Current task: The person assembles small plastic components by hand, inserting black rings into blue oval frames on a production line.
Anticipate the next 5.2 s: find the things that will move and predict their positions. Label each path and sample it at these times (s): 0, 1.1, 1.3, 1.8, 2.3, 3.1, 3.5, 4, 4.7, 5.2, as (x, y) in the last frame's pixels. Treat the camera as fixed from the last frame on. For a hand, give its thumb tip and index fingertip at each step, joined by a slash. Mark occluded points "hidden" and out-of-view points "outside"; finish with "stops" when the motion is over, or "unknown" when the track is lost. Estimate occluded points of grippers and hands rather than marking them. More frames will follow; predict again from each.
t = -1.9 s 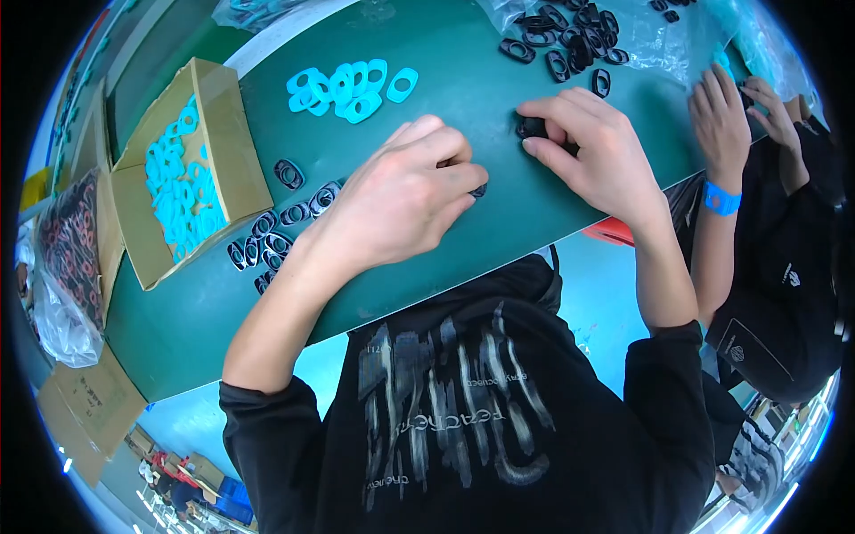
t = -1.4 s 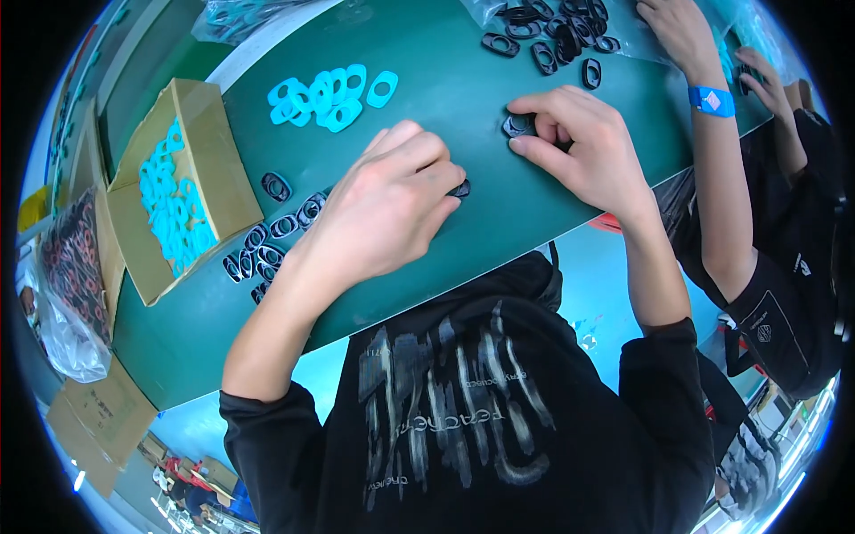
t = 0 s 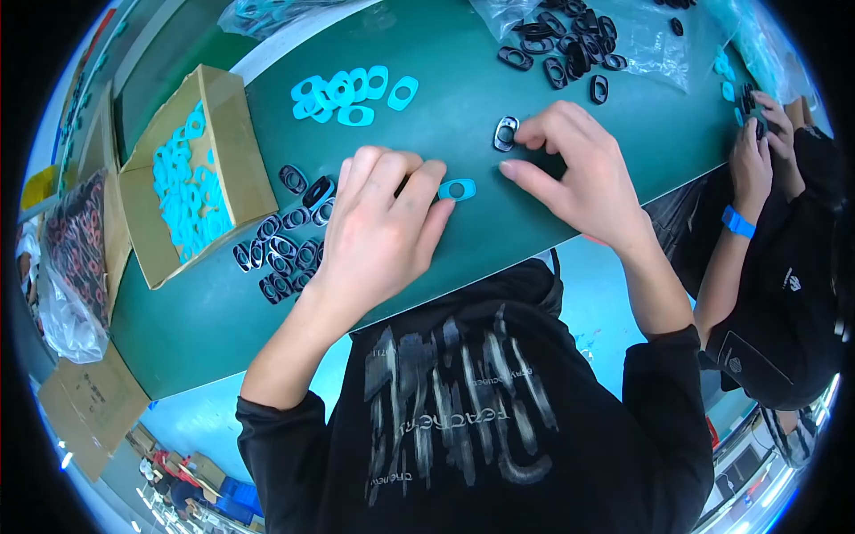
black oval ring: (506, 132) (463, 184) (462, 180) (450, 186) hidden hidden hidden hidden hidden hidden
blue oval frame: (402, 92) (402, 92) (402, 92) (402, 92) (402, 92) (448, 190) (438, 194) hidden hidden hidden
black oval ring: (598, 89) (598, 89) (598, 89) (598, 89) (543, 114) (493, 182) (458, 193) (444, 193) (448, 189) (474, 196)
left hand: (441, 208)/(446, 179) (332, 249)/(320, 220) (335, 259)/(323, 235) (387, 244)/(379, 210) (373, 224)/(380, 194) (436, 194)/(439, 176) (404, 212)/(394, 184) (381, 222)/(370, 195) (383, 221)/(371, 194) (446, 220)/(457, 176)
right hand: (512, 166)/(521, 140) (481, 196)/(456, 174) (482, 194)/(460, 172) (458, 206)/(439, 175) (551, 125)/(544, 94) (506, 194)/(502, 166) (470, 209)/(466, 181) (462, 208)/(453, 184) (467, 203)/(459, 177) (467, 207)/(463, 177)

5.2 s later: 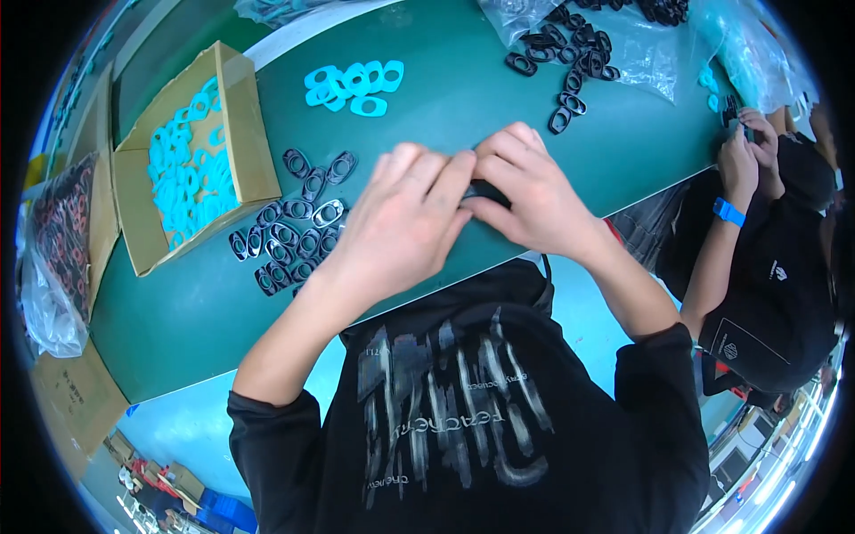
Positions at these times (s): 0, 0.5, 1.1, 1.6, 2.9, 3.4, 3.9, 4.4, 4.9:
blue oval frame: (369, 105) (377, 108) (425, 142) (465, 173) hidden hidden hidden hidden hidden
black oval ring: (560, 120) (541, 134) (518, 151) (516, 145) (418, 194) hidden hidden hidden hidden
black oval ring: (572, 103) (572, 103) (572, 103) (572, 103) (572, 103) (543, 141) (527, 148) (523, 166) (530, 168)
blue oval frame: hidden hidden (371, 72) (371, 72) (371, 72) (434, 119) (487, 166) stops
blue oval frame: (393, 75) (393, 75) (393, 75) (393, 75) (393, 75) (489, 104) (499, 103) stops
left hand: (452, 213)/(466, 170) (370, 131)/(371, 103) (465, 159)/(464, 150) (448, 194)/(455, 164) (370, 119)/(363, 93) (455, 156)/(466, 143) (463, 179)/(471, 152) (462, 163)/(478, 139) (456, 177)/(480, 151)
right hand: (472, 202)/(471, 173) (530, 136)/(522, 120) (520, 138)/(508, 124) (516, 153)/(516, 132) (416, 204)/(404, 163) (541, 154)/(535, 123) (524, 168)/(523, 138) (522, 182)/(519, 152) (533, 193)/(530, 155)

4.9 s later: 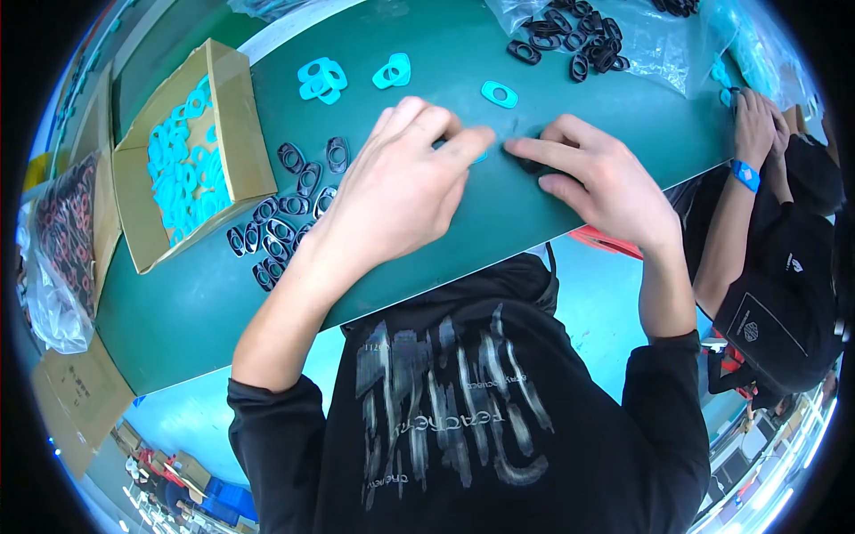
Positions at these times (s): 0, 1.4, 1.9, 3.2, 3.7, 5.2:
black oval ring: (529, 162) (463, 169) hidden hidden hidden hidden
blue oval frame: (500, 93) (500, 93) (467, 127) (483, 167) (478, 163) hidden
black oval ring: (524, 52) (524, 52) (524, 52) (522, 141) (511, 137) (472, 159)
left hand: (453, 171)/(478, 144) (449, 186)/(457, 136) (395, 153)/(389, 122) (465, 177)/(476, 149) (462, 177)/(467, 143) (450, 165)/(458, 128)
right hand: (533, 187)/(530, 147) (475, 177)/(472, 153) (477, 144)/(477, 114) (528, 152)/(526, 118) (513, 153)/(504, 121) (486, 177)/(486, 144)

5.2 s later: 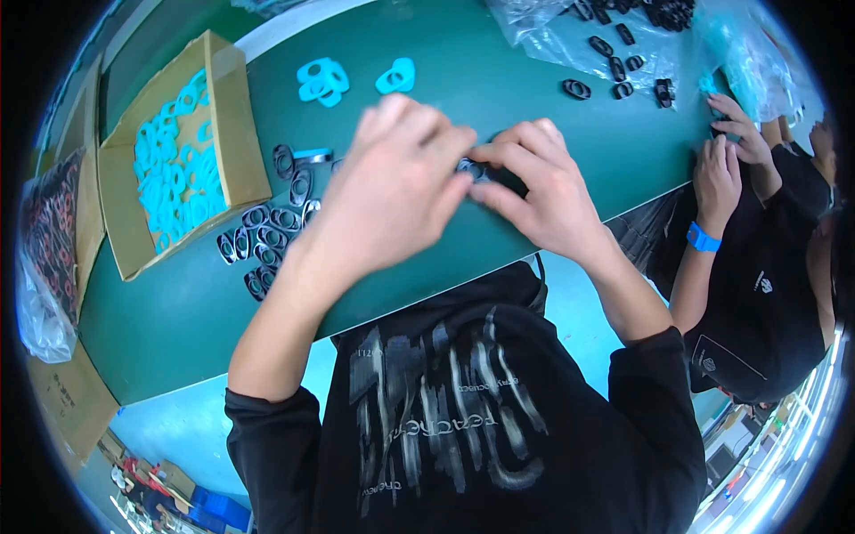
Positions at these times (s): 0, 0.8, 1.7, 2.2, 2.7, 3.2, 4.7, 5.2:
black oval ring: (576, 88) (532, 152) (475, 169) (469, 170) hidden hidden hidden hidden
blue oval frame: (389, 81) (438, 92) (462, 171) hidden hidden hidden hidden hidden
blue oval frame: (403, 72) (403, 72) (403, 72) (403, 72) (403, 72) (475, 168) hidden hidden
black oval ring: (623, 89) (623, 89) (623, 89) (623, 89) (616, 101) (521, 150) (474, 174) (477, 172)
black oval ring: hidden hidden (618, 69) (618, 69) (630, 81) (543, 72) (530, 86) (536, 108)
left hand: (451, 173)/(460, 136) (428, 114)/(415, 112) (390, 155)/(385, 149) (435, 183)/(443, 146) (393, 165)/(380, 145) (457, 184)/(470, 155) (464, 192)/(467, 163) (466, 190)/(474, 158)
right hand: (484, 185)/(485, 153) (528, 169)/(517, 139) (485, 184)/(473, 156) (480, 185)/(470, 154) (607, 103)/(616, 84) (508, 163)/(524, 140) (527, 97)/(529, 68) (532, 124)/(532, 93)

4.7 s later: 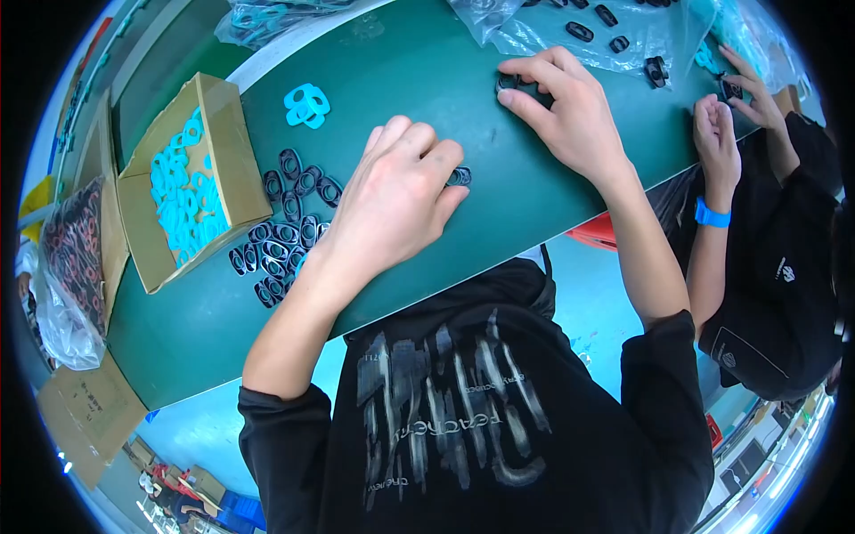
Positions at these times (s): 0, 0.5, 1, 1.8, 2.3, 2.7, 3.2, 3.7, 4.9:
black oval ring: (458, 176) (461, 174) (450, 177) (454, 179) (380, 180) hidden hidden hidden hidden
black oval ring: (509, 83) (517, 104) (517, 106) (517, 106) (522, 110) (526, 107) (525, 146) (517, 157) (473, 166)
blue oval frame: hidden hidden hidden hidden hidden hidden (445, 139) (465, 166) (461, 169)
left hand: (452, 194)/(450, 166) (454, 193)/(457, 161) (448, 196)/(447, 168) (446, 197)/(443, 173) (378, 192)/(367, 163) (307, 115)/(293, 112) (417, 147)/(412, 137) (420, 169)/(420, 150) (331, 149)/(326, 145)
right hand: (509, 95)/(508, 65) (516, 121)/(512, 90) (510, 118)/(515, 91) (509, 122)/(513, 96) (525, 126)/(518, 99) (521, 119)/(520, 95) (527, 162)/(524, 134) (526, 174)/(515, 141) (482, 181)/(483, 155)

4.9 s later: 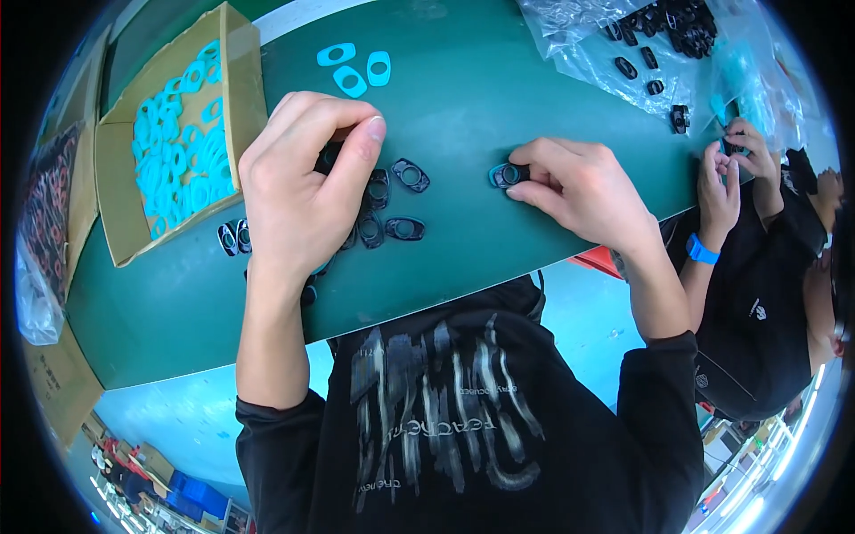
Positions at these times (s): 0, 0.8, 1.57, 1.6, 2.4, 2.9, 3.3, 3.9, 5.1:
black oval ring: (625, 67) (625, 67) (547, 156) (546, 159) (563, 152) (519, 159) (487, 163) hidden hidden
blue oval frame: (378, 68) (378, 68) hidden hidden (469, 134) (488, 164) hidden hidden hidden
left hand: (372, 127)/(367, 121) (477, 197)/(483, 163) (420, 96)/(398, 86) (434, 108)/(413, 101) (434, 130)/(429, 121) (463, 173)/(464, 141) (406, 159)/(391, 140) (376, 131)/(368, 124) (362, 80)/(363, 66)
right hand: (511, 190)/(518, 165) (516, 184)/(512, 148) (550, 166)/(562, 151) (552, 172)/(565, 159) (561, 166)/(563, 140) (524, 175)/(523, 144) (495, 179)/(487, 150) unknown

